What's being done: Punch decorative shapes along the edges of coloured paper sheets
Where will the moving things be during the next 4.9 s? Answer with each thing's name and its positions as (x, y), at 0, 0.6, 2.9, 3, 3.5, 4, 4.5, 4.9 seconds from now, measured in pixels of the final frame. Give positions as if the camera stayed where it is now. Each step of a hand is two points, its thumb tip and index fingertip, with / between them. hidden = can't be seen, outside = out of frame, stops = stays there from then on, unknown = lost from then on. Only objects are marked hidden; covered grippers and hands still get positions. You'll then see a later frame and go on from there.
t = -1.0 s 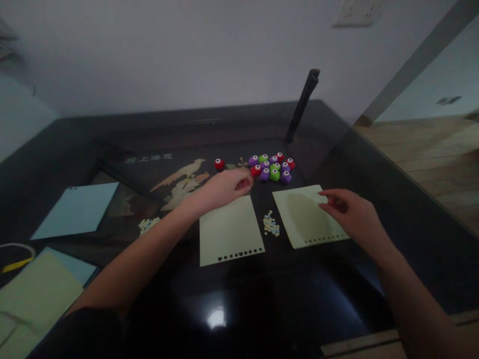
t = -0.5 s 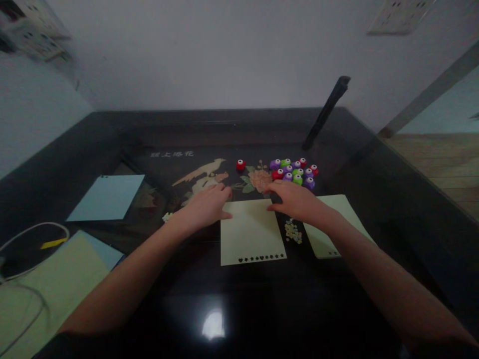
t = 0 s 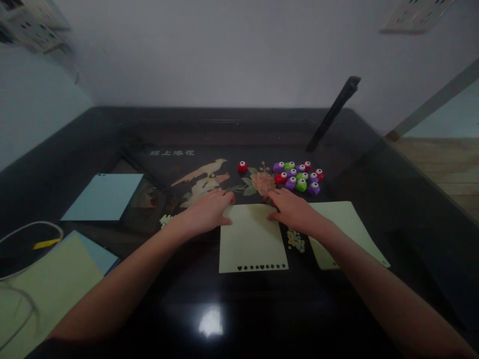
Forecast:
pale green paper sheet with punched edge: (252, 236) (254, 233) (280, 186) (280, 182) (278, 183) (281, 185) stops
red craft punch: (242, 167) (242, 167) hidden hidden (310, 234) (310, 235) (308, 236) (306, 238)
left hand: (230, 220)/(231, 207) (232, 214)/(233, 206) (267, 215)/(265, 219) (272, 213)/(269, 218) (278, 217)/(275, 226) (280, 222)/(277, 234) (281, 226)/(281, 243) (282, 228)/(281, 244)

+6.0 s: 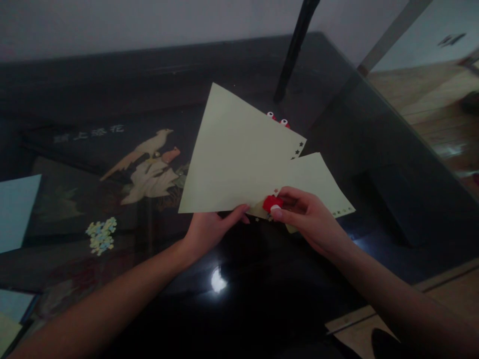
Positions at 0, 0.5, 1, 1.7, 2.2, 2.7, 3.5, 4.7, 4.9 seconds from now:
pale green paper sheet with punched edge: (238, 159) (239, 158) (240, 158) (240, 158) (241, 157) (236, 161) (243, 153) (249, 153) (249, 153)

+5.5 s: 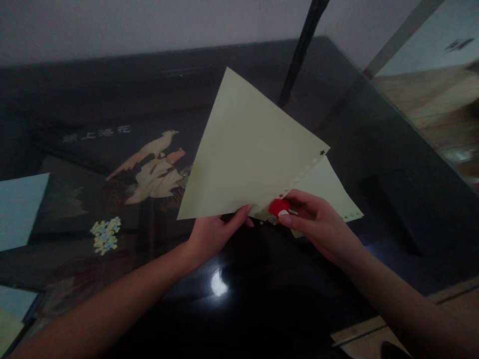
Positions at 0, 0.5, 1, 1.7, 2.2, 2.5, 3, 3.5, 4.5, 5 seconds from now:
pale green paper sheet with punched edge: (249, 155) (247, 154) (248, 156) (252, 158) (253, 157) (253, 157) (255, 157) (255, 156) (259, 156) (253, 151)
right hand: (276, 219)/(277, 203) (277, 223)/(277, 201) (277, 224)/(278, 202) (275, 223)/(274, 205) (275, 224)/(272, 204) (274, 224)/(272, 204) (274, 227)/(272, 204) (275, 228)/(272, 205) (275, 230)/(274, 208) (278, 221)/(277, 200)

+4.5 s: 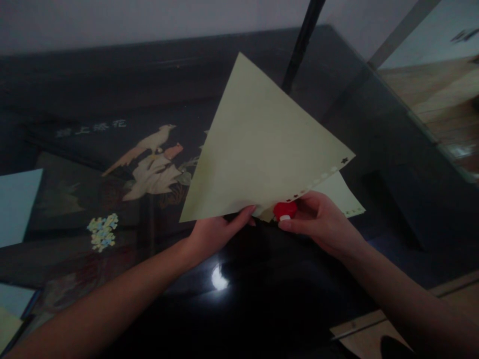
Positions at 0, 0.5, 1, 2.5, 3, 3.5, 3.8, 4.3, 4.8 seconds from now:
pale green paper sheet with punched edge: (260, 151) (253, 145) (237, 142) (213, 142) (227, 139) (245, 152) (247, 152) (253, 164) (255, 181)
red craft punch: (284, 211) (283, 206) (286, 196) (298, 137) (296, 145) stops
left hand: (251, 208)/(251, 227) (249, 205)/(251, 225) (245, 197)/(246, 216) (232, 178)/(232, 181) (240, 187)/(237, 189) (251, 201)/(246, 201) (251, 203)/(247, 205) (257, 206)/(251, 206) (248, 223)/(236, 238)
right hand: (277, 226)/(275, 204) (279, 217)/(278, 196) (290, 195)/(284, 184) (288, 138)/(291, 132) (286, 170)/(284, 169) (276, 204)/(283, 209) (273, 204)/(280, 211) (272, 210)/(275, 217) (267, 209)/(271, 217)

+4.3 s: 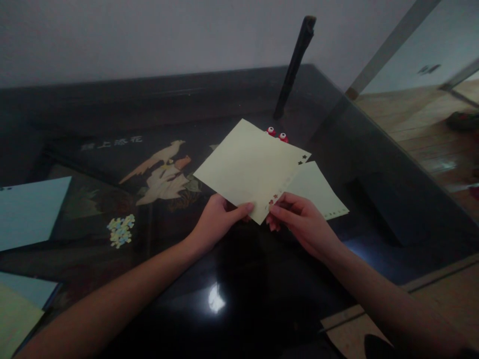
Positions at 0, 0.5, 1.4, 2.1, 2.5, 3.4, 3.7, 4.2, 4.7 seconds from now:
pale green paper sheet with punched edge: (252, 171) (254, 183) (252, 183) (255, 184) (253, 184) (250, 186) stops
left hand: (256, 205)/(251, 206) (249, 217)/(239, 230) (255, 220)/(254, 220) (252, 217)/(253, 220) (250, 219)/(252, 219) (253, 219)/(255, 219) stops
right hand: (268, 207)/(270, 213) (264, 207)/(267, 214) (258, 216)/(260, 222) (257, 217)/(259, 222) (258, 216)/(262, 221) (258, 219)/(266, 223) (258, 217)/(267, 223) (259, 216)/(262, 220) (258, 218)/(265, 222)

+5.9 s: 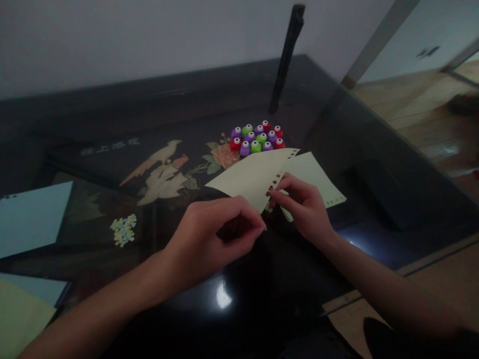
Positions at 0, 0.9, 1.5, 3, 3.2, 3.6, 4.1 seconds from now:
pale green paper sheet with punched edge: (254, 176) (308, 147) (252, 157) (301, 187) stops
left hand: (257, 228)/(259, 233) (258, 200)/(261, 192) (217, 160)/(215, 153) (272, 174)/(273, 163) (274, 174)/(271, 162) (267, 177)/(274, 167) (268, 181)/(277, 170)
right hand: (270, 194)/(273, 198) (312, 180)/(316, 182) (298, 173)/(288, 176) (325, 186)/(326, 172) (325, 187)/(325, 176) (329, 176)/(324, 170) (314, 172)/(310, 162)

